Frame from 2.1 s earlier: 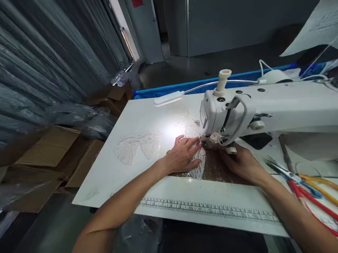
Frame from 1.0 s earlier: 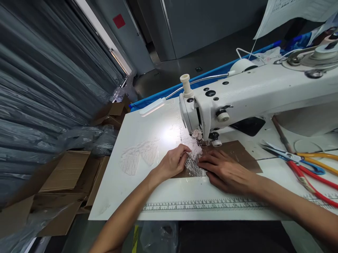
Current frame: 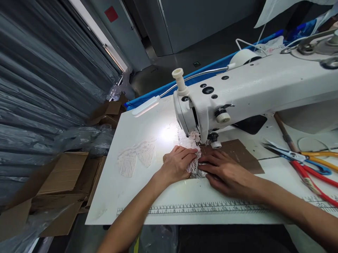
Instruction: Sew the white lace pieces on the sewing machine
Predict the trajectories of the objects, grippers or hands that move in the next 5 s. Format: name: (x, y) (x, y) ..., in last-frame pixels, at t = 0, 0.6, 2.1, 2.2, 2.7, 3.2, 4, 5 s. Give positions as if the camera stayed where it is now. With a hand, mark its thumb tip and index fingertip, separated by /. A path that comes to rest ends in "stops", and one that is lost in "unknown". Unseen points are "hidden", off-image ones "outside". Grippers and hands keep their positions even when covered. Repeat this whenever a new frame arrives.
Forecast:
white lace piece: (192, 153) (190, 148) (190, 143) (190, 142) (189, 139) (187, 139) stops
left hand: (191, 163)/(198, 159) (189, 164)/(198, 160) (198, 167)/(197, 155) (199, 166)/(198, 154) (199, 162)/(197, 150) (194, 160)/(195, 159) (197, 160)/(197, 162) (197, 171)/(198, 164)
right hand: (210, 176)/(198, 171) (216, 148)/(208, 147) (210, 156)/(201, 150) (210, 155)/(200, 148) (210, 156)/(199, 149) (217, 146)/(214, 150) (211, 157)/(200, 150) (211, 157)/(199, 152)

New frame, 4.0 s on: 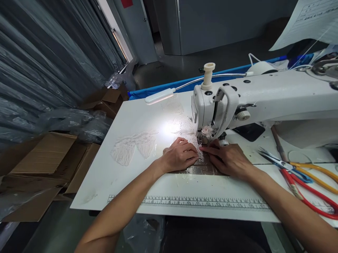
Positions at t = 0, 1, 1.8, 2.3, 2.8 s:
white lace piece: (189, 138) (189, 137) (187, 134) (186, 130) (185, 128)
left hand: (198, 157)/(197, 159) (196, 167)/(198, 161) (198, 162)/(199, 148) (200, 160)/(197, 145) (201, 160)/(197, 143)
right hand: (210, 156)/(201, 148) (210, 155)/(199, 150) (209, 155)/(200, 149) (212, 152)/(205, 144) (213, 146)/(208, 144)

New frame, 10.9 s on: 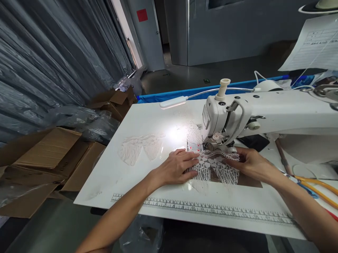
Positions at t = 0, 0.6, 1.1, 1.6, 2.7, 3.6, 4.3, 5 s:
white lace piece: (211, 167) (198, 167) (198, 168) (198, 168) (197, 170) (200, 171) (200, 172) (199, 160)
left hand: (199, 176)/(203, 164) (195, 167)/(193, 152) (197, 171)/(191, 153) (197, 170)/(191, 154) (193, 162)/(191, 152) (210, 179)/(205, 161) (205, 169)/(204, 159) (203, 159)/(205, 151)
right hand: (222, 160)/(222, 158) (214, 164)/(206, 157) (212, 167)/(204, 155) (218, 179)/(205, 169) (216, 177)/(206, 168) (217, 177)/(206, 168) (216, 176)/(206, 167) (216, 170)/(205, 160)

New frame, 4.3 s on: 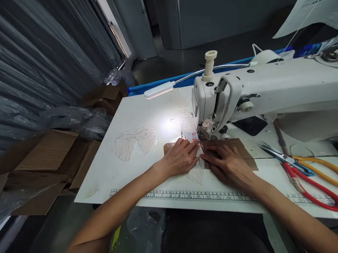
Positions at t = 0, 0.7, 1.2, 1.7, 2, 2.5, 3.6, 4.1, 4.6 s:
white lace piece: (195, 162) (194, 149) (193, 149) (193, 149) (193, 149) (192, 148) (194, 146) (193, 143) (194, 140)
left hand: (200, 158)/(199, 148) (197, 148)/(199, 140) (196, 148)/(199, 141) (196, 148)/(199, 140) (196, 148)/(200, 140) (196, 149)/(200, 140) (199, 151)/(200, 145) (200, 148)/(199, 141) (201, 145)/(198, 139)
right hand: (212, 164)/(201, 156) (211, 158)/(200, 149) (210, 158)/(200, 149) (210, 158)/(200, 148) (210, 157)/(200, 149) (208, 157)/(200, 148) (208, 155)/(200, 147) (208, 151)/(200, 142) (213, 151)/(206, 143)

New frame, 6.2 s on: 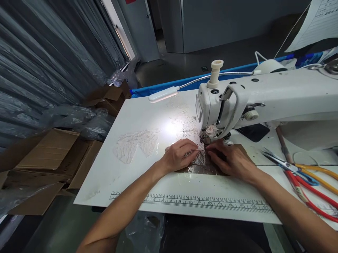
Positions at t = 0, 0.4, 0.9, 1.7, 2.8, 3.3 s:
white lace piece: (194, 143) (194, 141) (194, 143) (192, 137) (190, 132) (189, 128)
left hand: (198, 153)/(199, 153) (200, 158)/(201, 160) (200, 162)/(200, 163) (199, 168)/(200, 161) (202, 160)/(200, 148) (204, 160)/(200, 144)
right hand: (210, 155)/(204, 150) (212, 166)/(200, 162) (210, 159)/(202, 148) (210, 154)/(202, 147) (213, 155)/(202, 146) (220, 145)/(214, 144)

